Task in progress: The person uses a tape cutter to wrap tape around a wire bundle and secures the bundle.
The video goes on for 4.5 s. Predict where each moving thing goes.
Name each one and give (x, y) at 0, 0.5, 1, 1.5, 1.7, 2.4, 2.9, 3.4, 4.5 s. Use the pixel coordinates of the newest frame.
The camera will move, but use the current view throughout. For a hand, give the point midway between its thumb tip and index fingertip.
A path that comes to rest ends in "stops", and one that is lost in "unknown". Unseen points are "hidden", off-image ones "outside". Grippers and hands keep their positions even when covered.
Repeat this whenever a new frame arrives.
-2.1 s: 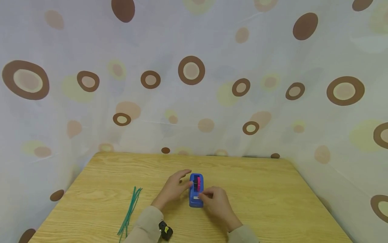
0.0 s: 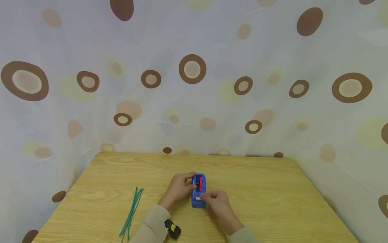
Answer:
strip of clear tape: hidden hidden (202, 199) (203, 201) (203, 202) (202, 204) (202, 207) (203, 209) (203, 212)
right hand: (205, 192) (206, 196) (206, 199) (207, 203) (206, 205) (207, 209) (208, 213) (208, 217) (207, 219)

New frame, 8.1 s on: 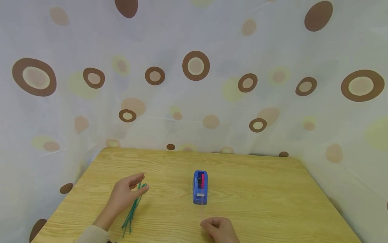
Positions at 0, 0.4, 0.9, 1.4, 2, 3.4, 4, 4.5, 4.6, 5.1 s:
left hand: (154, 178) (148, 181) (143, 187) (143, 194) (143, 199) (139, 202) (140, 202) (140, 200) stops

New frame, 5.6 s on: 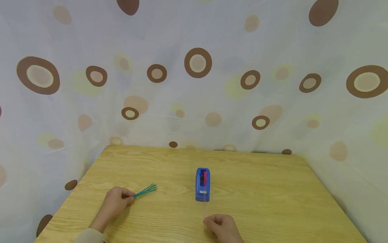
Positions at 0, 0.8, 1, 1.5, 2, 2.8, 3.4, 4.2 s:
bundle of green wire ties: (133, 197) (142, 193) (144, 193) (150, 195) (156, 198) (161, 201) (167, 202) (178, 203)
left hand: (141, 195) (149, 191) (152, 192) (157, 193) (162, 195) (168, 199) (174, 198) (183, 200)

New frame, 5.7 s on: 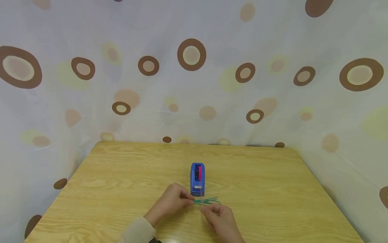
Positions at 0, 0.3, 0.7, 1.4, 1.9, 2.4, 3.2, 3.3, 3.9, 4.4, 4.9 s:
bundle of green wire ties: (195, 202) (198, 205) stops
left hand: (199, 199) (202, 201) (203, 203) stops

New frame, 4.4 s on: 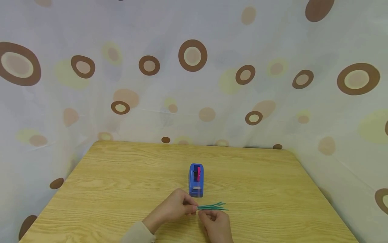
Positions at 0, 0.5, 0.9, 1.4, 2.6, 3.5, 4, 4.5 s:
right hand: (203, 208) (203, 208) (203, 208) (202, 209) (206, 202) (208, 184) (208, 183) (207, 191)

